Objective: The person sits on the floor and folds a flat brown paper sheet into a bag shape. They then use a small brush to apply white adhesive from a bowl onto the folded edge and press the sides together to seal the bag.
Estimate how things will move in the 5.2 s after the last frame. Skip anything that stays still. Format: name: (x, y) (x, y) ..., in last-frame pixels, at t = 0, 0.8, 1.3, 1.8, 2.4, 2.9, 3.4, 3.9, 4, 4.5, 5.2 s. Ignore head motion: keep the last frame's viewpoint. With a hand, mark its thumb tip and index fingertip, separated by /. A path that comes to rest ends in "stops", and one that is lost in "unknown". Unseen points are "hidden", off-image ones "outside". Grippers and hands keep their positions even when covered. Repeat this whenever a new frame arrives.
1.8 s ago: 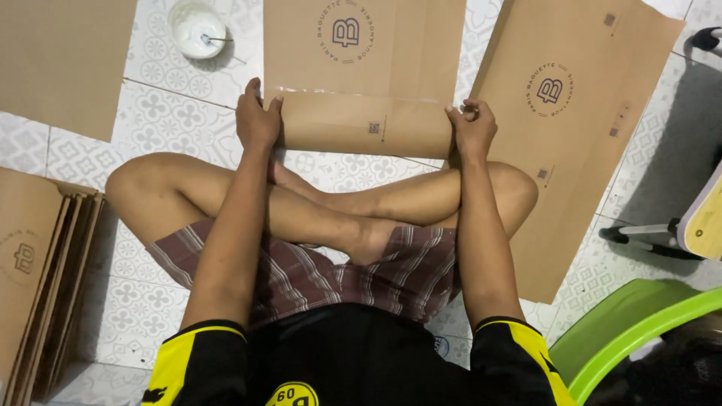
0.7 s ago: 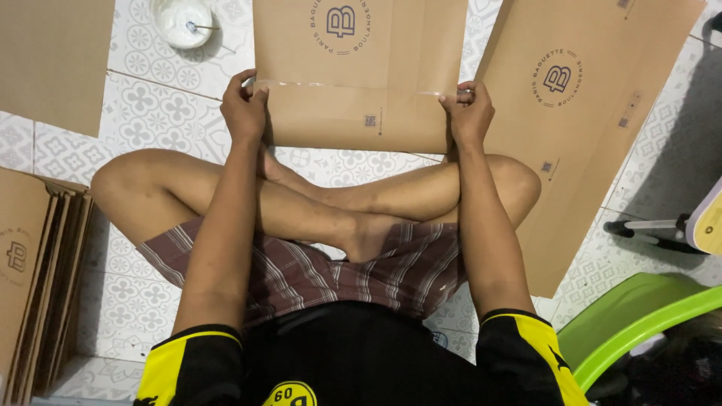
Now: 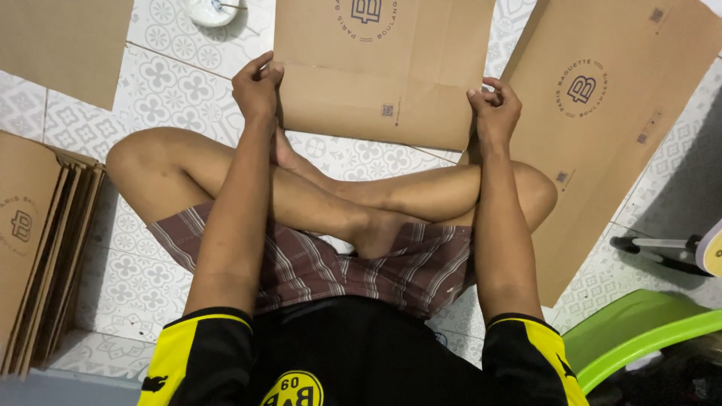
folded brown paper bag with logo: (381, 47) (380, 49) (381, 51) (378, 32) (378, 31) (378, 33) (379, 32) (382, 25) (381, 24) (379, 18) (379, 25)
left hand: (279, 70)/(271, 53) (281, 67)/(277, 60) (283, 67)/(277, 60) (281, 52)/(271, 35) (275, 50)/(265, 40) (275, 47)/(269, 42) (271, 50)/(271, 42) (315, 55)/(315, 43) (371, 98)/(375, 71) (429, 112)/(426, 78) (309, 66)/(284, 33)
right hand: (471, 91)/(483, 80) (472, 87)/(482, 79) (472, 87)/(483, 81) (470, 68)/(480, 61) (472, 71)/(480, 59) (473, 70)/(482, 58) (483, 73)/(484, 55) (474, 70)/(479, 59) stops

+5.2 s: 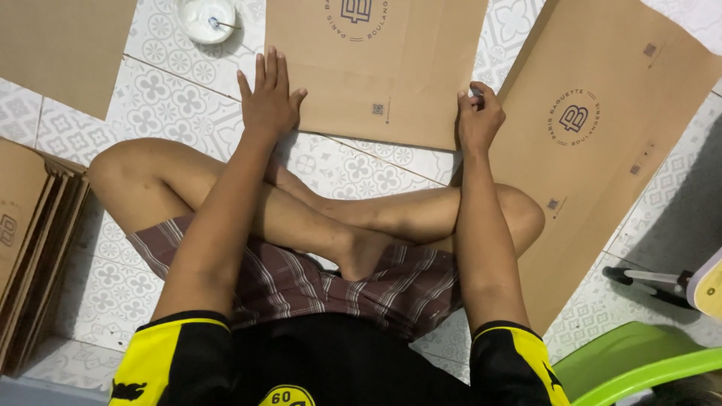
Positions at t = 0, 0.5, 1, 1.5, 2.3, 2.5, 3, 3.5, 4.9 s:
folded brown paper bag with logo: (372, 51) (369, 49) (368, 50) (364, 44) (375, 34) (404, 17) (386, 48) (394, 35) (389, 24)
left hand: (302, 87)/(279, 54) (300, 86)/(279, 55) (302, 88)/(300, 57) (300, 89)/(298, 57) (361, 141)/(354, 86) (372, 146)/(377, 105) (323, 100)/(325, 68) (359, 109)/(359, 73) (365, 112)/(367, 77)
right hand: (463, 94)/(469, 84) (456, 92)/(473, 81) (454, 94)/(469, 79) (352, 108)/(364, 74) (389, 135)/(393, 89) (373, 97)/(391, 59) (345, 110)/(353, 80) (349, 51)/(367, 24) unknown

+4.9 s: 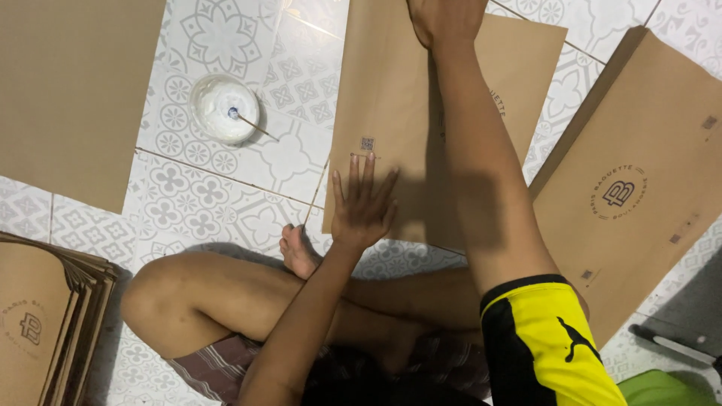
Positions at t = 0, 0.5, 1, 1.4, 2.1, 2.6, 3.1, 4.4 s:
folded brown paper bag with logo: (429, 130) (428, 126) (436, 136) (438, 159) (438, 164) (443, 169) (434, 173) outside
left hand: (395, 202)/(398, 170) (401, 203)/(400, 168) (400, 201)/(399, 167) (400, 210)/(397, 176) (354, 264)/(353, 261) (352, 216)/(330, 185) (353, 214)/(331, 181) outside

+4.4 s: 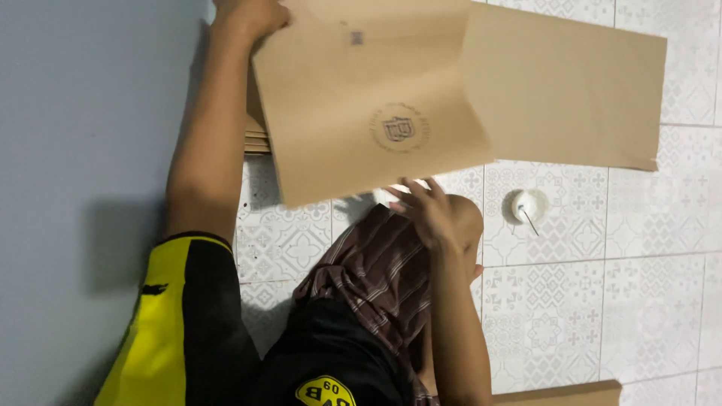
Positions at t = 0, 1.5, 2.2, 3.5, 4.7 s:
folded brown paper bag with logo: (367, 96) (443, 225) stops
long flat brown paper sheet: (558, 396) (558, 396) outside outside (588, 358)
left hand: (292, 17)/(275, 13) outside outside outside (500, 282)/(512, 259)
right hand: (405, 181)/(410, 179) outside outside outside (488, 386)/(497, 368)

